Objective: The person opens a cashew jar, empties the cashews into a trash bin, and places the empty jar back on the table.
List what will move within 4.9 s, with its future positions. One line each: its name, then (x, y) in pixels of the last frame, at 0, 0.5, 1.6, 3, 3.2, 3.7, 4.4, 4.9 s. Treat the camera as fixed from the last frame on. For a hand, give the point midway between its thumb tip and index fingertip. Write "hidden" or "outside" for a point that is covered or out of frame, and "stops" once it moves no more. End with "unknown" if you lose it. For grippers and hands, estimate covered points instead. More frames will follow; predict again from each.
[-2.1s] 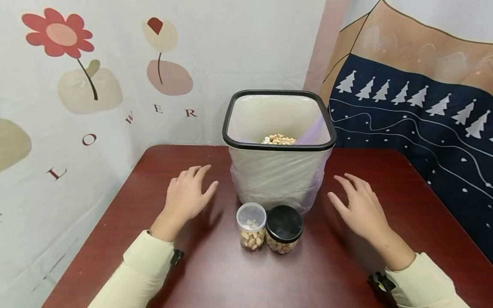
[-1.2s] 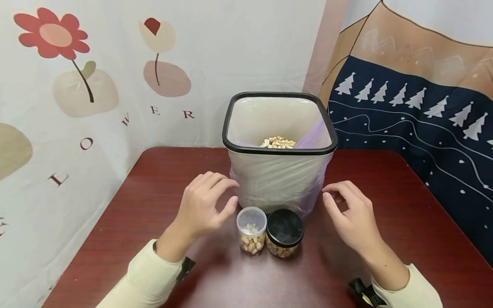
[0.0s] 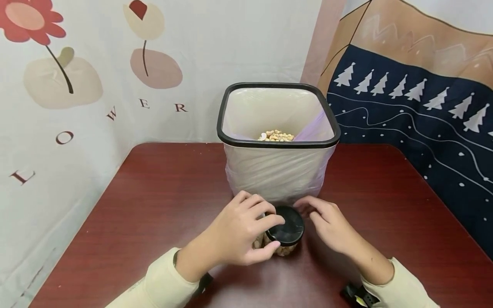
clear cashew jar: (287, 246) (287, 246) (283, 237) (285, 233) (285, 230) (289, 236) (287, 240) (289, 240)
black jar lid: (286, 225) (286, 225) (286, 225) (287, 221) (287, 220) (285, 230) (281, 235) (283, 235)
left hand: (272, 232) (276, 234) (279, 235) (284, 233) (289, 230) (293, 242) (296, 245) (297, 244)
right hand: (297, 209) (285, 219) (274, 235) (277, 229) (277, 226) (275, 235) (274, 244) (272, 241)

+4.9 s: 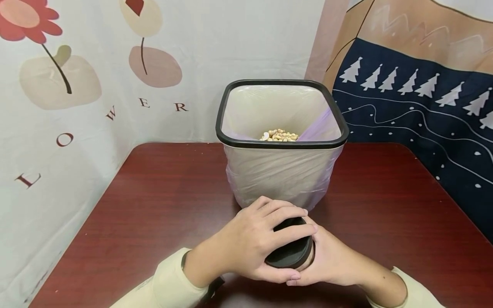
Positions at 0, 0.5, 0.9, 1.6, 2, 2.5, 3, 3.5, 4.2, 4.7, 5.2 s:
clear cashew jar: (293, 249) (295, 253) (296, 257) (297, 273) (296, 272) (294, 267) (294, 264) (293, 260) (293, 260) (296, 269) (294, 270)
black jar lid: (287, 243) (289, 248) (290, 252) (292, 270) (291, 269) (287, 263) (287, 259) (287, 256) (287, 255) (290, 264) (288, 265)
left hand: (302, 252) (304, 260) (305, 268) (307, 285) (306, 283) (303, 275) (300, 269) (298, 264) (299, 263) (304, 279) (304, 277)
right hand: (275, 248) (276, 251) (278, 261) (281, 279) (279, 278) (276, 274) (276, 270) (275, 269) (276, 270) (280, 274) (279, 280)

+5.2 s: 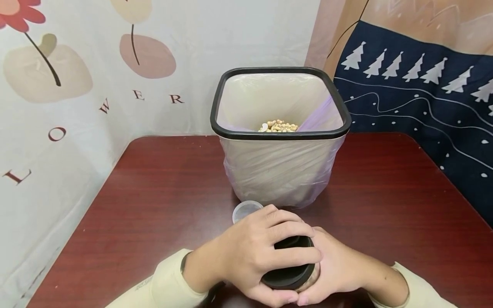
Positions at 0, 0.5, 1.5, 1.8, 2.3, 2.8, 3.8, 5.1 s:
clear cashew jar: (293, 266) (293, 265) (293, 261) (293, 261) (292, 252) (293, 248) (300, 281) (296, 275)
black jar lid: (287, 263) (286, 262) (285, 258) (285, 259) (284, 250) (285, 246) (294, 280) (290, 273)
left hand: (304, 275) (301, 274) (300, 271) (299, 272) (298, 261) (300, 254) (307, 297) (305, 286)
right hand: (278, 277) (275, 275) (273, 268) (273, 269) (272, 255) (275, 247) (285, 291) (284, 284)

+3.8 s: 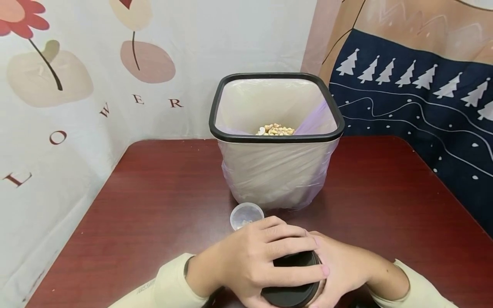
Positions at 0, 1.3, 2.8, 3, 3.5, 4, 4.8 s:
clear cashew jar: (296, 280) (292, 274) (293, 244) (293, 241) (294, 237) (294, 234) (292, 252)
black jar lid: (290, 278) (286, 272) (286, 240) (286, 237) (286, 232) (286, 230) (285, 250)
left hand: (303, 294) (300, 284) (298, 246) (297, 242) (297, 235) (296, 230) (300, 260)
right hand: (281, 289) (281, 283) (276, 243) (277, 241) (275, 235) (275, 231) (274, 253)

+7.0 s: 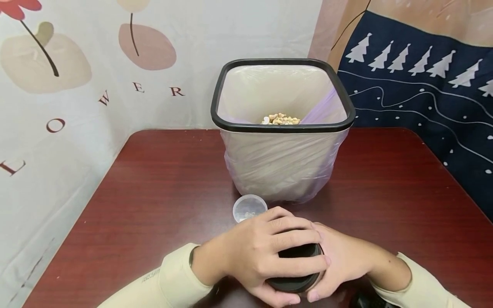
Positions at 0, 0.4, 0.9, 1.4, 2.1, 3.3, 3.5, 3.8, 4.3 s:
clear cashew jar: (297, 268) (299, 258) (297, 247) (295, 239) (297, 230) stops
black jar lid: (293, 266) (292, 256) (290, 243) (289, 235) (290, 226) (289, 233) stops
left hand: (307, 281) (306, 268) (304, 253) (302, 243) (302, 229) (303, 243) stops
right hand: (286, 273) (283, 264) (278, 249) (277, 235) (280, 225) (279, 232) stops

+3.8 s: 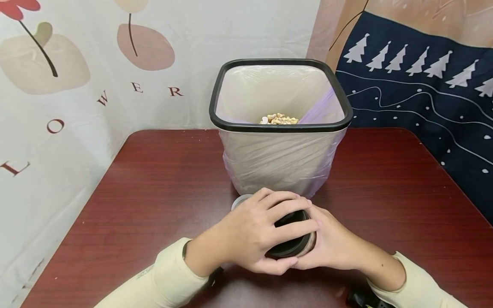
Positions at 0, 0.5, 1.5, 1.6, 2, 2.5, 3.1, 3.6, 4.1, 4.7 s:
clear cashew jar: (295, 234) (294, 233) (296, 232) (297, 232) (296, 230) (293, 227) (292, 225) (291, 224) (293, 222) (297, 219)
black jar lid: (287, 233) (286, 231) (284, 228) (283, 228) (276, 221) (269, 211) (254, 196) (233, 188) (220, 185) (208, 178)
right hand: (278, 233) (278, 231) (277, 227) (277, 227) (277, 229) (277, 228) (279, 227) (279, 227) (279, 225) (282, 223)

